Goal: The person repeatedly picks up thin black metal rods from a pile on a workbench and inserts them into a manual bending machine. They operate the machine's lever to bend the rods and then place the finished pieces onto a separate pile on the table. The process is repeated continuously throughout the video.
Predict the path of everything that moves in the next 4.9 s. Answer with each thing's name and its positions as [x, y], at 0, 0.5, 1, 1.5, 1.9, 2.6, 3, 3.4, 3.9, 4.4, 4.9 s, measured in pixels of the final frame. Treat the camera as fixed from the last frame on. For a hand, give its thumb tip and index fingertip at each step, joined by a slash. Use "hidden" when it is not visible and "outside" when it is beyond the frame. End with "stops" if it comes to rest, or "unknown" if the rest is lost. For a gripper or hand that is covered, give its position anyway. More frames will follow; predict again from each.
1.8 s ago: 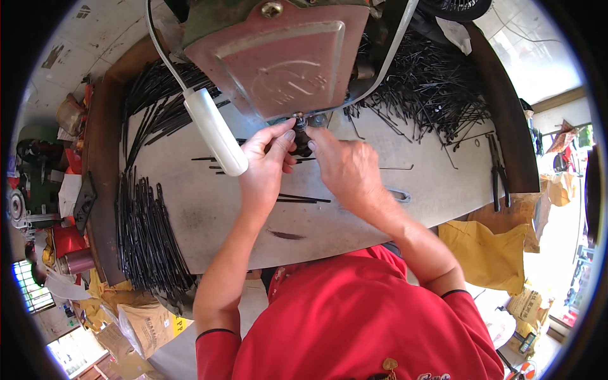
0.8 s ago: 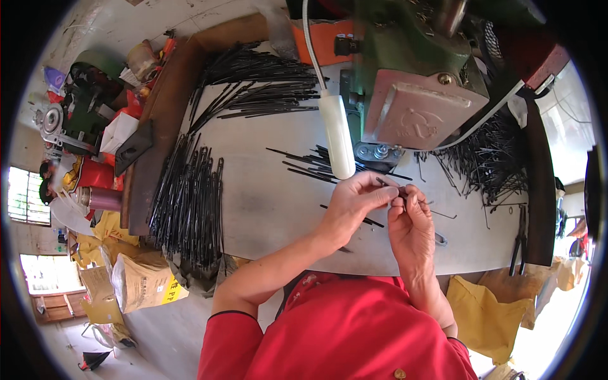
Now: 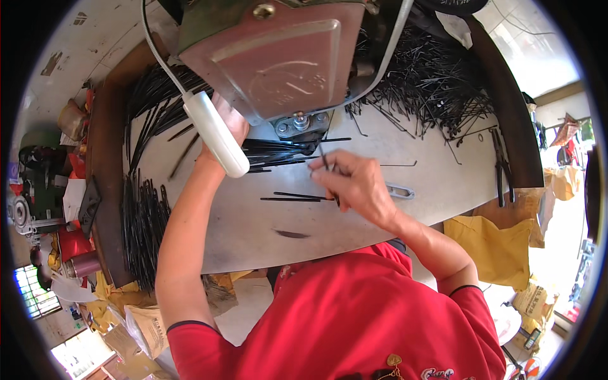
short black metal rod: [328, 171] [342, 157] [323, 145] [324, 147] [323, 148] [321, 149] [322, 149] [320, 147] [328, 146] [306, 161] [317, 166]
long black metal rib: hidden hidden [289, 177] [287, 178] [290, 177] [296, 181] [294, 180] [291, 179] [278, 187] [306, 186] [291, 176]
long black metal rib: [184, 156] [193, 160] [217, 197] stops
left hand: [243, 106]/[249, 92] [270, 153]/[286, 135] [289, 134]/[289, 120] [291, 131]/[292, 120] [293, 132]/[293, 120] [295, 138]/[292, 124] [294, 135]/[295, 122] [293, 130]/[294, 121] [294, 130]/[288, 124] [305, 171]/[304, 157] [283, 180]/[295, 169]
right hand: [322, 178]/[317, 163] [332, 152]/[326, 148] [316, 135]/[309, 133] [318, 137]/[309, 136] [316, 141]/[309, 137] [313, 143]/[309, 140] [314, 141]/[310, 137] [313, 138]/[310, 141] [317, 135]/[314, 142] [304, 150]/[304, 141] [308, 179]/[308, 168]

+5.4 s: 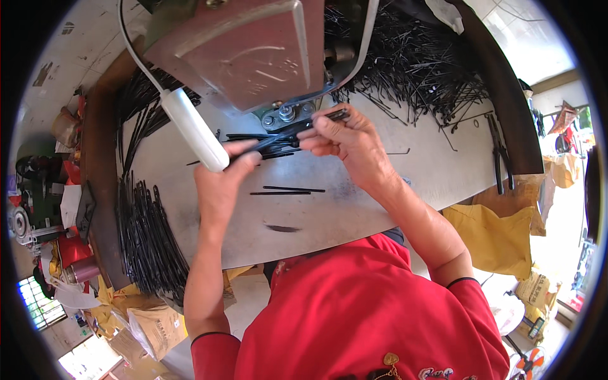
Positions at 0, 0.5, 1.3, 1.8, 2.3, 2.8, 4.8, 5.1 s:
short black metal rod: [318, 121] [318, 109] [310, 102] [298, 106] hidden hidden hidden hidden
long black metal rib: [275, 139] [274, 114] [272, 110] [273, 108] [246, 182] [283, 177] [283, 179] [297, 182]
long thin black wire: hidden hidden hidden hidden hidden [317, 140] [337, 181] [339, 183]
left hand: [257, 156]/[254, 141] [251, 123]/[243, 122] [250, 120]/[247, 116] [230, 117]/[233, 111] [222, 125]/[230, 120] [275, 126]/[274, 122] [285, 131]/[280, 133] [292, 130]/[282, 135]
right hand: [320, 118]/[315, 118] [336, 103]/[323, 101] [334, 89]/[320, 97] [334, 97]/[323, 103] [463, 132]/[456, 121] [331, 147]/[333, 140] [304, 128]/[304, 140] [307, 130]/[300, 137]

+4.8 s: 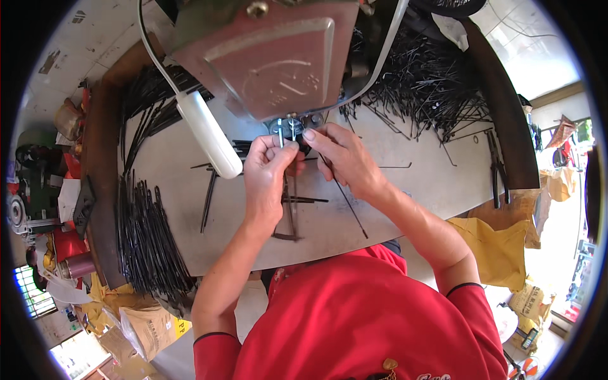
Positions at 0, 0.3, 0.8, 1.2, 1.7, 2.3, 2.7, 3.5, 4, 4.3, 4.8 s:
long black metal rib: [289, 185] [303, 189] [306, 178] [303, 181] [301, 186] [223, 230] hidden hidden hidden hidden hidden
long thin black wire: [342, 190] [344, 192] [346, 181] [359, 182] [341, 192] [253, 269] hidden hidden hidden hidden hidden
short hooked wire: [395, 167] [395, 167] [395, 167] [395, 167] [395, 167] [395, 167] [387, 165] [352, 181] [340, 189] [334, 193] [332, 140]
short black metal rod: [305, 199] [305, 199] [305, 199] [305, 199] [305, 199] [305, 199] [305, 199] [305, 199] [302, 204] [309, 182] [270, 126]
left hand: [294, 138]/[288, 140] [302, 137]/[290, 142] [299, 126]/[288, 130] [300, 127]/[288, 131] [296, 125]/[282, 130] [219, 176]/[207, 175] [271, 202]/[274, 192] [270, 185]/[275, 176] [282, 236]/[286, 226] [301, 192]/[300, 181] [273, 128]/[270, 116]
right hand: [313, 136]/[311, 148] [316, 138]/[308, 145] [312, 124]/[305, 134] [311, 125]/[303, 136] [308, 125]/[298, 134] [313, 175]/[306, 176] [406, 160]/[406, 158] [358, 190]/[355, 179] [335, 219]/[327, 210] [334, 193]/[335, 200] [318, 139]/[319, 133]

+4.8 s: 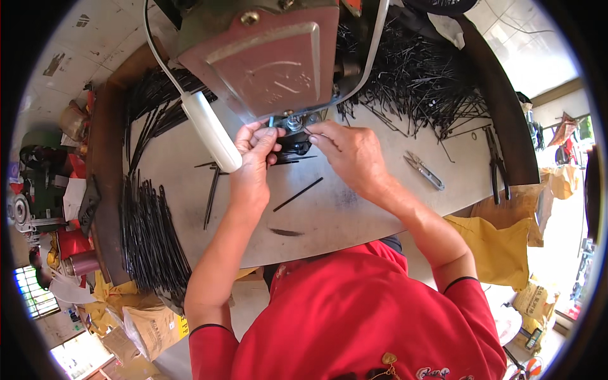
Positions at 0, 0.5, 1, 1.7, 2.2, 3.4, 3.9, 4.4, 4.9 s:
long black metal rib: [211, 196] [211, 196] [211, 196] [211, 196] [211, 196] [277, 179] [281, 178] [285, 176] [272, 186]
short hooked wire: [328, 140] hidden hidden hidden [314, 141] hidden hidden hidden hidden
short black metal rod: [271, 128] [284, 129] [286, 127] [295, 147] [301, 163] [308, 149] stops
left hand: [273, 130]/[271, 119] [285, 133]/[285, 120] [288, 132]/[287, 121] [281, 133]/[285, 123] [301, 150]/[299, 147] [284, 133]/[283, 122] [288, 130]/[289, 122] stops
right hand: [316, 140]/[317, 134] [321, 147]/[313, 129] [317, 142]/[312, 126] [319, 142]/[316, 132] [321, 162]/[317, 145] [304, 135]/[299, 138] [308, 133]/[305, 134] stops

